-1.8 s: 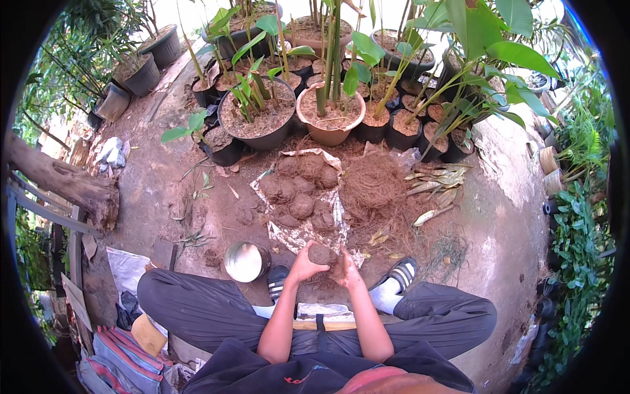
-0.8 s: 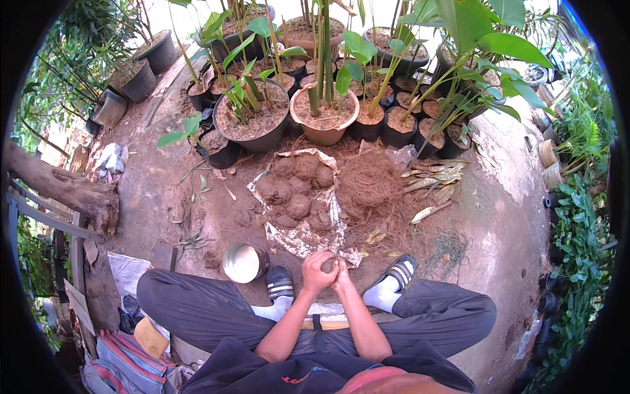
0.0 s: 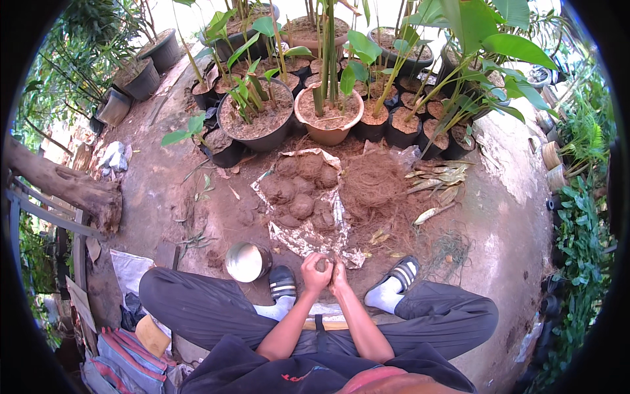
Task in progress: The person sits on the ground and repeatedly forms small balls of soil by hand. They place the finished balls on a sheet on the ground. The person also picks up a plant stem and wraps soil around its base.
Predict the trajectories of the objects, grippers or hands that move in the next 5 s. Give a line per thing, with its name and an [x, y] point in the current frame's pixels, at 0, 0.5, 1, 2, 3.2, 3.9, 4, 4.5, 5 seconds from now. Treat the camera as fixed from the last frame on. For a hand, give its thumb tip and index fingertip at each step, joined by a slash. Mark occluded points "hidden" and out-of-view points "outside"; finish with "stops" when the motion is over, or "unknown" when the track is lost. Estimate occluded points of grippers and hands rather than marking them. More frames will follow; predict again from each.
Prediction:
left hand: [327, 262]/[326, 259] [302, 256]/[312, 255] [327, 256]/[329, 251] [336, 260]/[334, 256] [328, 264]/[325, 261] [322, 252]/[320, 248] [328, 261]/[326, 258] [330, 265]/[327, 261] [324, 252]/[327, 250]
right hand: [338, 253]/[324, 253] [321, 255]/[325, 255] [344, 252]/[333, 250] [347, 250]/[337, 258] [335, 255]/[333, 263] [339, 256]/[339, 262] [338, 255]/[338, 260] [338, 255]/[336, 261] [348, 249]/[335, 252]

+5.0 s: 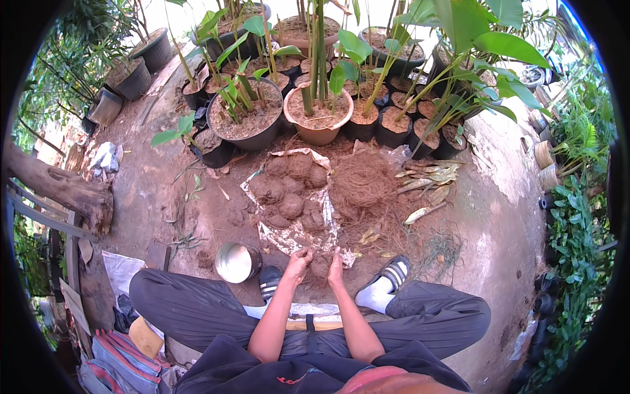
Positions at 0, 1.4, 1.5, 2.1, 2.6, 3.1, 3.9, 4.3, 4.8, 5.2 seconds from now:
soil ball: [320, 266] [351, 257] [349, 257] [336, 258] [321, 271] [315, 265] [318, 274] [312, 270] [299, 262] [283, 261]
left hand: [313, 252]/[315, 250] [336, 291]/[334, 288] [335, 294]/[333, 289] [314, 251]/[314, 245] [313, 255]/[307, 253] [314, 253]/[315, 248] [323, 270]/[321, 265] [318, 263]/[315, 263] [284, 253]/[295, 248] [269, 254]/[279, 246]
right hand: [336, 249]/[324, 252] [368, 246]/[351, 244] [366, 247]/[350, 246] [350, 249]/[336, 247] [343, 249]/[309, 254] [324, 251]/[319, 247] [320, 262]/[309, 262] [318, 262]/[307, 263] [323, 239]/[318, 240] [304, 242]/[300, 224]

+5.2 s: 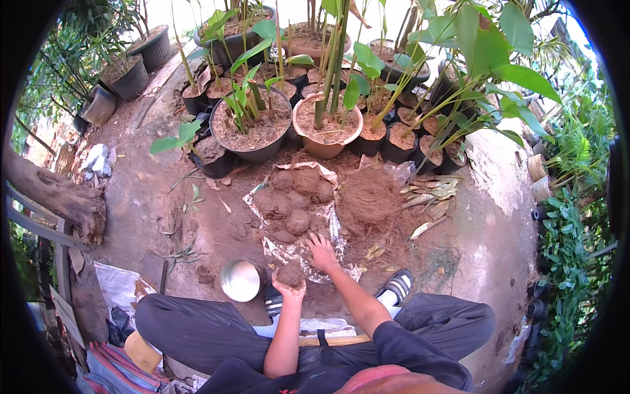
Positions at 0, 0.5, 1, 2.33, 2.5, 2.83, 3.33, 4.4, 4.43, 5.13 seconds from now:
soil ball: [290, 276] [293, 275] [294, 274] [300, 275] [303, 273] [300, 269] [294, 258] [300, 258] [299, 258] [315, 269]
left hand: [276, 269]/[286, 261] [279, 269]/[289, 263] [281, 268]/[291, 262] [287, 268]/[297, 263] [290, 267]/[300, 261] [286, 262]/[298, 254] [274, 256]/[284, 246] [281, 253]/[292, 244] [281, 253]/[292, 244] [308, 247]/[317, 247]
right hand: [311, 257]/[306, 238] [325, 245]/[317, 232] [316, 244]/[317, 232] [311, 231]/[321, 228] [314, 232]/[323, 228] [314, 231]/[322, 232] [312, 228]/[316, 226] [312, 229]/[332, 217] [312, 231]/[331, 218] [313, 243]/[315, 231]

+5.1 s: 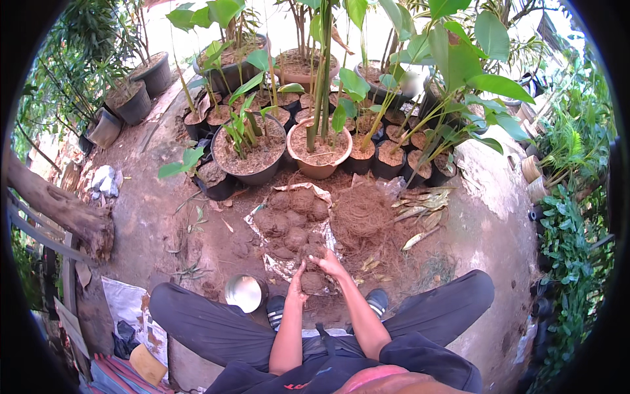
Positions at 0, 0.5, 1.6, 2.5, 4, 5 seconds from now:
soil ball: [312, 282] [306, 281] [308, 273] [311, 274] [325, 287] [320, 292]
left hand: [304, 262]/[313, 262] [303, 265]/[299, 269] [292, 262]/[304, 260] [298, 265]/[306, 262] [327, 279]/[325, 275] [325, 280]/[317, 279]
right hand: [309, 258]/[311, 247] [310, 263]/[313, 251] [331, 249]/[338, 246] [307, 267]/[316, 256] [331, 275]/[324, 275] [324, 278]/[315, 281]

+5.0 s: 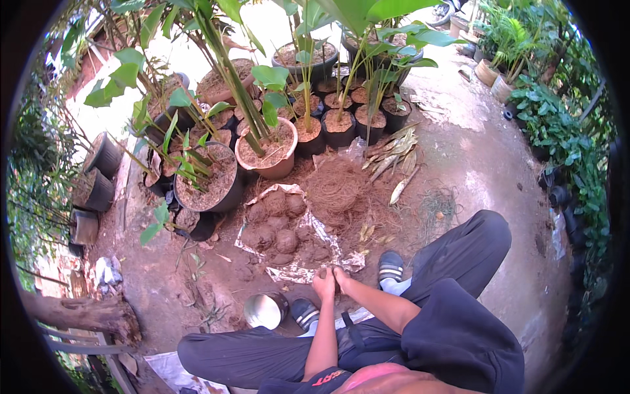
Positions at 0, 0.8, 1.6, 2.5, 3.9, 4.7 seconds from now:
soil ball: [333, 281] [322, 280] [330, 270] [317, 273] [310, 277] [322, 263]
plant stem with pale leaf: hidden hidden hidden hidden [384, 163] [344, 202]
left hand: [329, 268]/[322, 270] [310, 273]/[314, 271] [327, 266]/[318, 257] [315, 267]/[310, 261] [295, 274]/[313, 264] [310, 257]/[321, 249]
right hand: [332, 266]/[326, 272] [322, 264]/[318, 273] [336, 257]/[322, 262] [331, 255]/[317, 264] [381, 170]/[378, 171] [328, 242]/[329, 241]

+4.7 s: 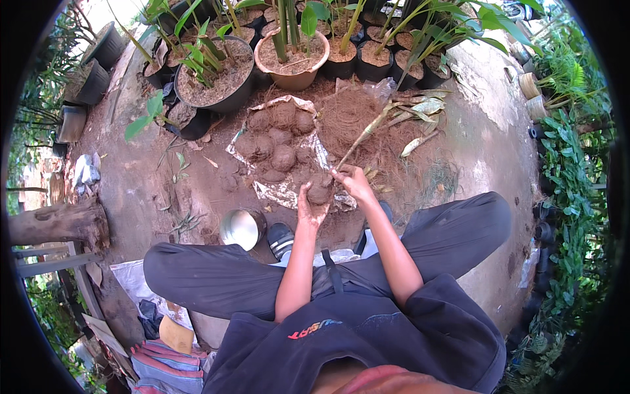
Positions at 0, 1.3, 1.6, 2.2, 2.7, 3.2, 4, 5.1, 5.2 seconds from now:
soil ball: [318, 192] [317, 198] [319, 201] [319, 204] [321, 200] [321, 198] [319, 196] [334, 196] [337, 197]
plant stem with pale leaf: [362, 136] [354, 136] [370, 136] [360, 139] [360, 137] [362, 141] [366, 139] [329, 139] [325, 144]
left hand: [308, 183]/[321, 177] [307, 187]/[314, 181] [308, 193]/[314, 187] [302, 198]/[314, 182] [306, 197]/[320, 182] [314, 200]/[329, 183] [311, 196]/[329, 179] [348, 211]/[330, 176] [351, 212]/[333, 177]
right hand: [332, 172]/[333, 172] [338, 165]/[338, 167] [339, 165]/[337, 165] [326, 191]/[326, 185] [327, 186]/[329, 178] [331, 188]/[331, 180] [332, 188]/[331, 177] [342, 169]/[327, 177] [346, 171]/[330, 175]

